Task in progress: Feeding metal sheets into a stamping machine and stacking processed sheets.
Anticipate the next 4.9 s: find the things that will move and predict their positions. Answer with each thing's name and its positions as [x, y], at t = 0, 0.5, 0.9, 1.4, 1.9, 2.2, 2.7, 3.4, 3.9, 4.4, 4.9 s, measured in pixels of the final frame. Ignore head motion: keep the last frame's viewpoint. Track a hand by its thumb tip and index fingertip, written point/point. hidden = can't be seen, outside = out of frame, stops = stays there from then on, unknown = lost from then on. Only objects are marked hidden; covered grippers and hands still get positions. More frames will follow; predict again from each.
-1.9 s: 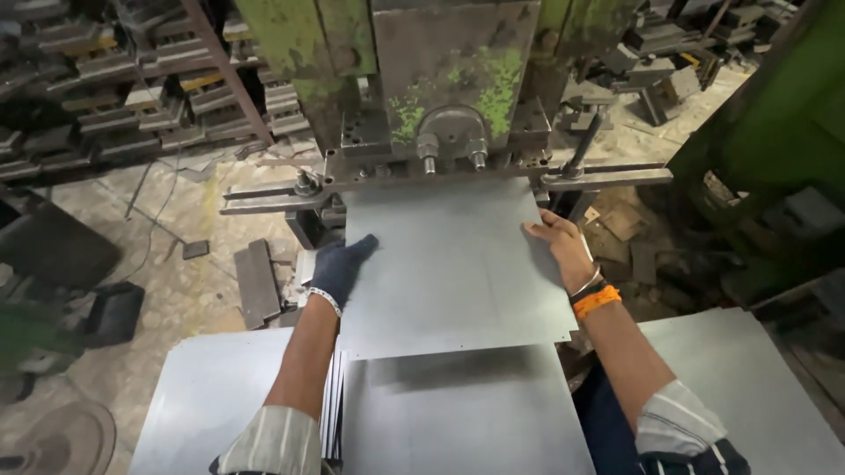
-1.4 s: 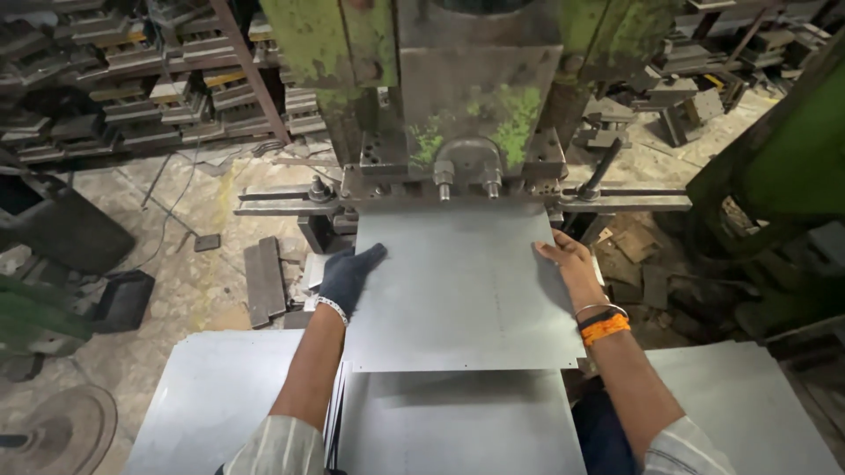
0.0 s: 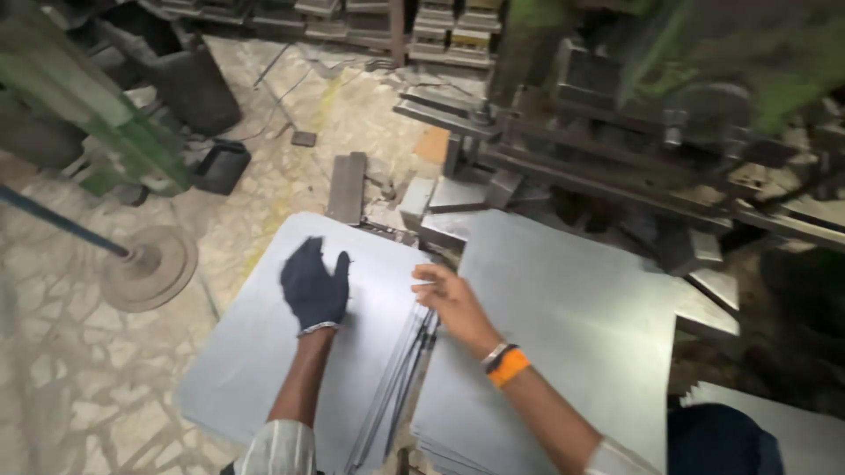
grey metal sheet: [310, 343] [301, 329] [395, 321] [589, 279] [611, 229] [608, 233] [601, 235] [581, 329] [548, 341] stops
grey metal sheet: hidden hidden hidden [339, 291] [339, 291] [339, 291] [339, 291] [339, 291] [339, 291] [312, 333] [387, 302]
left hand: [346, 257]/[319, 239] [245, 240]/[231, 261] [319, 231]/[310, 248] [498, 266]/[490, 251] [523, 198]/[495, 190] [515, 197]/[494, 189] [518, 199]/[499, 189] [493, 304]/[478, 266] [376, 263]/[368, 245] [258, 259]/[235, 284] [299, 239]/[300, 237]
right hand: [422, 298]/[419, 268] [380, 320]/[395, 305] [493, 326]/[499, 305] [668, 296]/[685, 271] [680, 229]/[684, 217] [678, 227]/[685, 226] [674, 227]/[678, 225] [659, 351]/[685, 311] [514, 315]/[512, 291] [361, 357]/[369, 319] [516, 312]/[493, 299]

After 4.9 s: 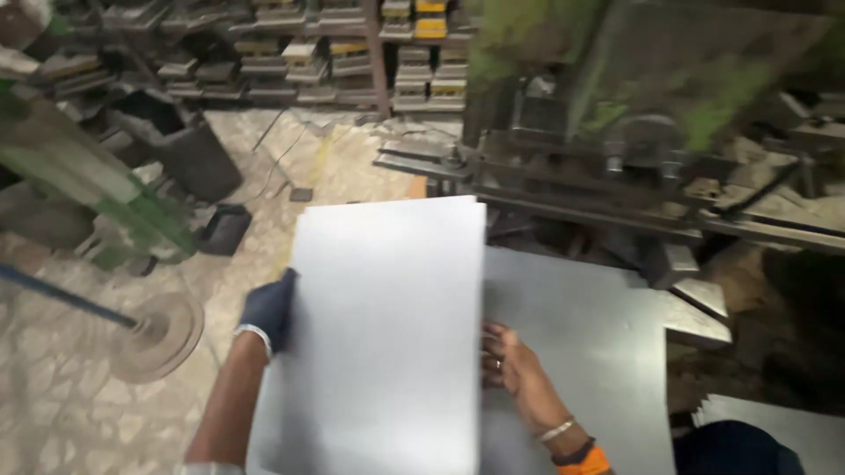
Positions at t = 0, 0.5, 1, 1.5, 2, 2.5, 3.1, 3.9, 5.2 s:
grey metal sheet: [380, 336] [571, 304] [569, 246] [572, 259] [568, 263] [568, 320] [557, 378] stops
grey metal sheet: hidden [333, 330] [333, 330] [333, 330] [333, 330] [333, 330] [333, 330] [313, 362] [595, 255]
left hand: [290, 280]/[291, 279] [487, 300]/[480, 284] [507, 220]/[491, 218] [499, 225]/[485, 219] [490, 228]/[469, 220] [500, 302]/[482, 273] [376, 293]/[379, 281] [238, 281]/[233, 302] [525, 231]/[511, 224]
right hand: [510, 335]/[487, 324] [673, 312]/[675, 286] [664, 239]/[667, 234] [662, 240]/[666, 239] [657, 240]/[659, 240] [669, 335]/[686, 295] [480, 337]/[471, 319] [407, 358]/[416, 313] [674, 239]/[675, 233]

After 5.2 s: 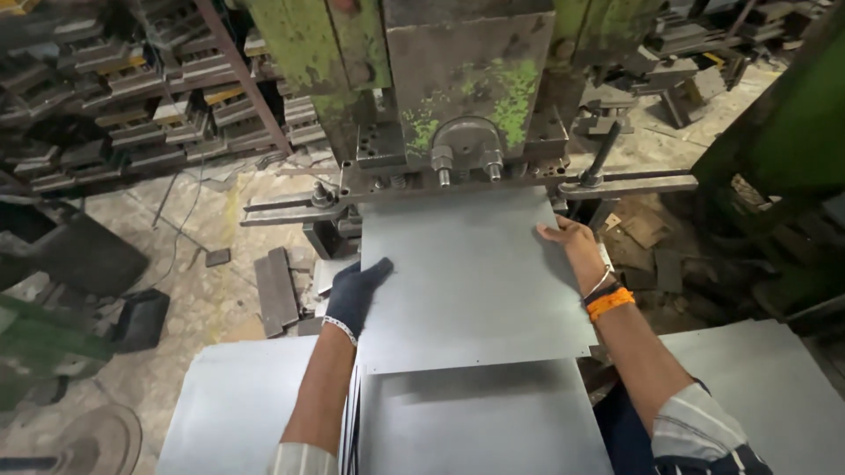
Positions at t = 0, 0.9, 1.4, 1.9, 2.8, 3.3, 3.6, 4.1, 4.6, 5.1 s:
grey metal sheet: [467, 270] [463, 277] [458, 351] [415, 405] stops
grey metal sheet: [251, 409] [251, 409] [251, 409] [251, 409] outside [291, 444] [395, 371] [450, 323] [448, 272] [451, 266]
left hand: [387, 267]/[377, 260] [383, 268]/[371, 260] [374, 368]/[360, 335] [280, 400]/[264, 384] [186, 432]/[138, 449] [223, 434]/[213, 424] [299, 368]/[295, 351] [361, 316]/[356, 298] [364, 274]/[354, 263] [370, 258]/[357, 251]
right hand: [541, 230]/[544, 221] [537, 231]/[542, 223] [542, 329]/[551, 287] [455, 377]/[446, 354] [281, 453]/[313, 443] [350, 388]/[355, 378] [479, 328]/[488, 312] [517, 276]/[531, 272] [522, 234]/[531, 226] [517, 225]/[528, 229]

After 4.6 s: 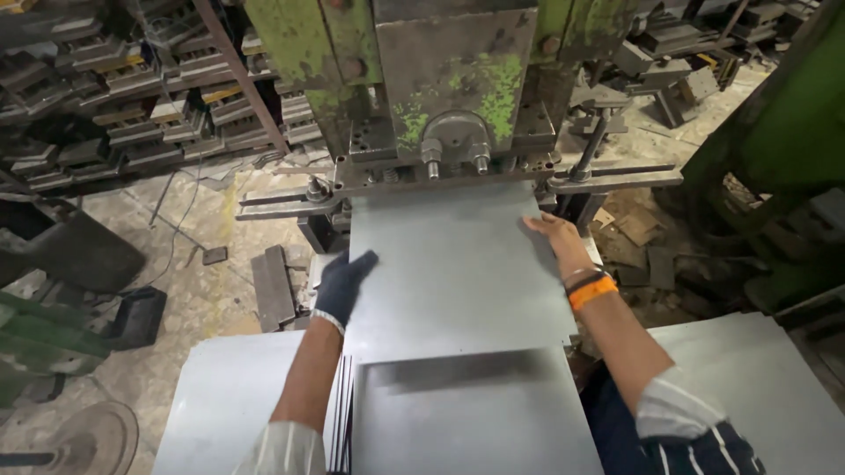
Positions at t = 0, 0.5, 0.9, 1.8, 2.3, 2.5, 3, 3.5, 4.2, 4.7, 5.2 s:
grey metal sheet: [456, 260] [460, 253] [457, 253] [449, 306] [412, 381] stops
grey metal sheet: [248, 402] [248, 402] [248, 402] [248, 402] [248, 402] [248, 402] [269, 455] [265, 448] [460, 283] [454, 256] [454, 267]
left hand: [372, 263]/[361, 252] [378, 246]/[364, 240] [371, 247]/[359, 241] [374, 308]/[351, 289] [298, 365]/[289, 344] [235, 365]/[220, 349] [228, 419]/[180, 419] [195, 420]/[178, 412] [373, 279]/[367, 277] [374, 241]/[364, 244] [369, 238]/[358, 241]
right hand: [529, 222]/[537, 215] [524, 212]/[535, 216] [525, 215]/[534, 219] [539, 276]/[544, 255] [454, 323]/[448, 308] [330, 379]/[324, 371] [291, 446]/[305, 444] [280, 425]/[286, 415] [532, 259]/[535, 249] [515, 220]/[520, 214] [509, 226]/[518, 226]

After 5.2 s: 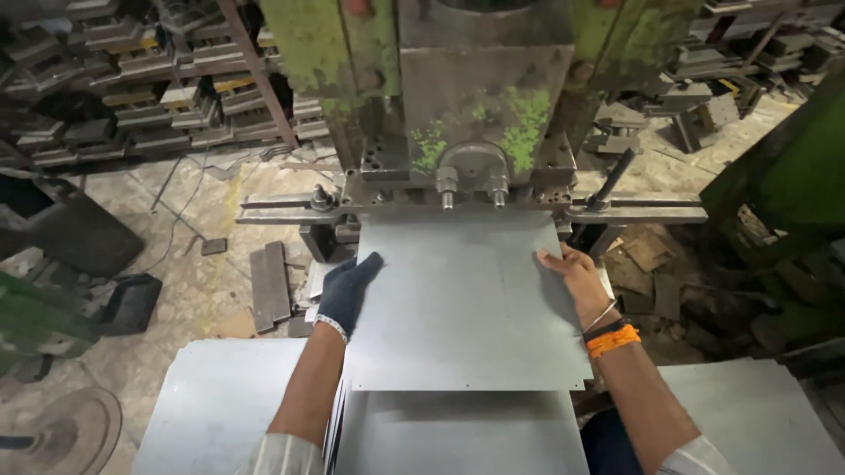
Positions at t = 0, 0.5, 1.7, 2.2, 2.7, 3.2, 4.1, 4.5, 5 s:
grey metal sheet: [465, 288] [461, 287] [501, 386] stops
grey metal sheet: [231, 406] [231, 406] outside outside [303, 415] [469, 333] [466, 287] [462, 289] [461, 296]
left hand: [382, 257]/[370, 258] [379, 266]/[364, 255] [167, 403]/[157, 421] [151, 442]/[134, 467] [187, 383]/[198, 389] [385, 355]/[377, 340] [391, 275]/[376, 270] [386, 272]/[374, 267] [382, 276]/[369, 265]
right hand: [533, 256]/[543, 256] [535, 260]/[542, 235] [297, 463]/[308, 424] outside/[299, 442] [383, 405]/[402, 372] [546, 330]/[549, 308] [539, 261]/[543, 249] [530, 260]/[535, 249] [533, 265]/[538, 251]

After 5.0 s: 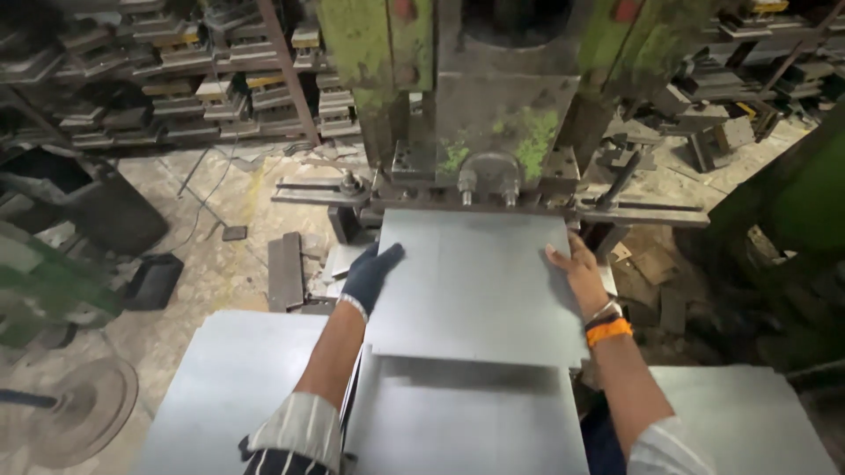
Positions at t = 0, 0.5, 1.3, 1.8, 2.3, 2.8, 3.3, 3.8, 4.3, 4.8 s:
grey metal sheet: [473, 277] [457, 376] [468, 435] [468, 435] [468, 435] [468, 435] [468, 435] [468, 435] [468, 435] hidden
grey metal sheet: [238, 392] [238, 392] [228, 447] [291, 369] [473, 312] [483, 275] [481, 277] [479, 280] [472, 319] [452, 403]
left hand: [399, 248]/[386, 238] [348, 373]/[337, 342] [163, 365]/[144, 393] [202, 306]/[199, 316] [401, 310]/[386, 282] [406, 252]/[389, 246] [405, 249]/[392, 245] [405, 246]/[394, 239] [405, 309]/[382, 279] [330, 381]/[323, 336]
right hand: [547, 249]/[553, 237] [539, 387]/[554, 343] [300, 400]/[326, 365] [358, 356]/[385, 319] [545, 298]/[563, 275] [550, 249]/[555, 238] [549, 251]/[555, 246] [548, 248]/[553, 246] [564, 308]/[572, 283] [524, 374]/[534, 348]

